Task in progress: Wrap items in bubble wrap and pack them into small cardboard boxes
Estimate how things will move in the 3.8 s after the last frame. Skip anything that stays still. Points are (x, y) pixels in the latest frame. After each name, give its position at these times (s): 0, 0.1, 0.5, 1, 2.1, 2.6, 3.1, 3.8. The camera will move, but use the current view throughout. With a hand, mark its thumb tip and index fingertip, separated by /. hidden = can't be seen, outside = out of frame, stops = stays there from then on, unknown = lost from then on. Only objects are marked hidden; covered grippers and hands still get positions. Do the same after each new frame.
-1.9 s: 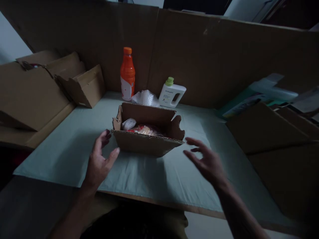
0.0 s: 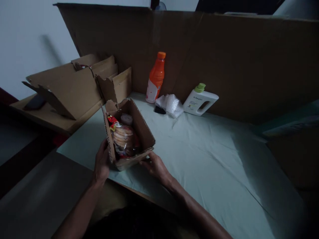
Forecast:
cardboard box with clear snack packet: (128, 135) (118, 131) (96, 115) (93, 106) (96, 105) stops
right hand: (140, 162)/(139, 152) (133, 158)/(131, 146) (107, 143)/(112, 129) (103, 134)/(105, 119) (107, 138)/(107, 128) (156, 156)/(156, 147) (153, 159)/(154, 149) (151, 166)/(153, 155)

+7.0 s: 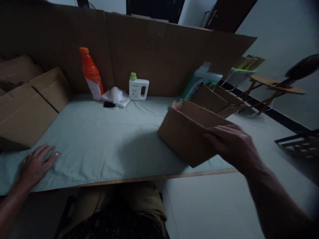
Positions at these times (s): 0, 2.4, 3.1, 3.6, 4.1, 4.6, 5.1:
cardboard box with white tissue packs: (193, 133) (120, 120) (117, 120) (120, 112) stops
bubble wrap sheet: hidden (154, 100) (170, 127) (169, 128) (170, 131) (156, 141) (120, 145)
left hand: (55, 152)/(54, 147) (105, 141)/(105, 141) (104, 141)/(99, 137) (109, 134)/(105, 130) (104, 152)/(101, 141) (105, 160)/(107, 152) (104, 152)/(108, 145)
right hand: (206, 133)/(202, 135) (161, 95)/(164, 96) (162, 130)/(162, 123) (139, 130)/(140, 126) (157, 131)/(157, 125) (147, 144)/(143, 144) (123, 151)/(118, 148)

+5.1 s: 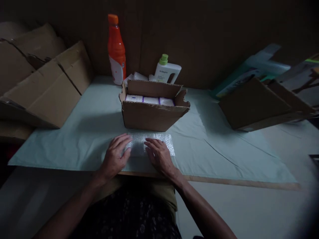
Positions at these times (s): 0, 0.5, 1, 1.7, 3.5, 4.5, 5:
cardboard box with white tissue packs: (154, 106) (154, 106) (154, 106) (154, 106) (154, 106) (119, 103) (95, 82)
bubble wrap sheet: (149, 145) (150, 146) (150, 148) (144, 155) (157, 98) (115, 97) (94, 75)
left hand: (129, 147)/(133, 140) (128, 147)/(131, 142) (132, 149)/(135, 139) (126, 156)/(133, 154) (135, 90)/(138, 91) (109, 120)/(97, 107) (107, 112)/(91, 103)
right hand: (146, 148)/(141, 143) (177, 149)/(175, 144) (168, 148)/(168, 139) (163, 152)/(157, 151) (183, 95)/(176, 99) (138, 106)/(140, 100) unknown

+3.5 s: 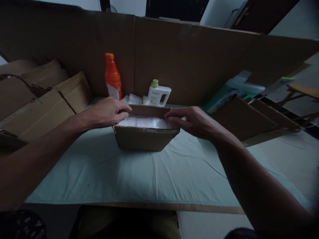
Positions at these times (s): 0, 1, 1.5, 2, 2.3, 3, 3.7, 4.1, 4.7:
cardboard box with white tissue packs: (147, 129) (111, 126) (90, 106) (87, 94) stops
bubble wrap sheet: (146, 122) (108, 121) (91, 101) (88, 87) (89, 85) (89, 85) hidden hidden hidden
left hand: (125, 115)/(129, 115) (101, 143)/(89, 131) (100, 133)/(85, 125) (101, 115)/(88, 111) (98, 113)/(86, 110) (102, 120)/(91, 113) (132, 138)/(129, 128) (151, 155)/(153, 143) (176, 208)/(177, 181)
right hand: (170, 119)/(165, 121) (130, 128)/(133, 120) unknown

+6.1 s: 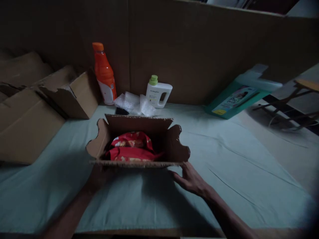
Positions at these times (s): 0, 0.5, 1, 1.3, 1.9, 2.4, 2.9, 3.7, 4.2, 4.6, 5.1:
cardboard box with red snack bag: (139, 143) (137, 143) (134, 143) (133, 143) (134, 133) (139, 124) stops
bubble wrap sheet: (147, 107) (148, 107) (193, 125) (209, 162) (209, 162) (209, 162) (196, 173) (156, 223) (142, 229) (135, 228) (137, 210)
right hand: (170, 166)/(166, 159) (155, 116)/(155, 114) (204, 138)/(203, 141) (212, 201)/(205, 208) (157, 153)/(157, 141) (192, 142)/(196, 124) (196, 143)/(191, 145) (167, 192)/(168, 162) (153, 164)/(152, 157) (165, 236)/(153, 211) (152, 202)/(151, 193)

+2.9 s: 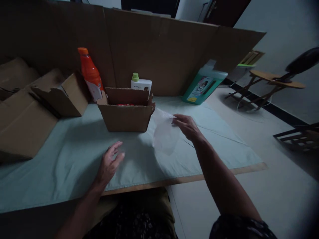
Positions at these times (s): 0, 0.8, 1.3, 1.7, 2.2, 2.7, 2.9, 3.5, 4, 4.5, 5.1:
bubble wrap sheet: (165, 131) (145, 170) (136, 175) (131, 174) (131, 165) (134, 158) (135, 159) (133, 162) (128, 163) (134, 171) (152, 150)
left hand: (124, 152)/(121, 143) (144, 173)/(135, 153) (133, 188)/(135, 178) (129, 180)/(132, 173) (123, 187)/(123, 171) (128, 176)/(135, 172) (129, 169)/(134, 164) (129, 172)/(132, 165) (126, 172)/(127, 163) (135, 179)/(137, 176) (110, 117)/(116, 119)
right hand: (169, 119)/(168, 122) (154, 159)/(154, 139) (142, 143)/(141, 138) (155, 186)/(145, 171) (144, 169)/(144, 164) (143, 179)/(141, 172) (145, 170)/(142, 165) (143, 173)/(140, 168) (137, 166)/(134, 164) (137, 174)/(137, 168) (165, 152)/(163, 151)

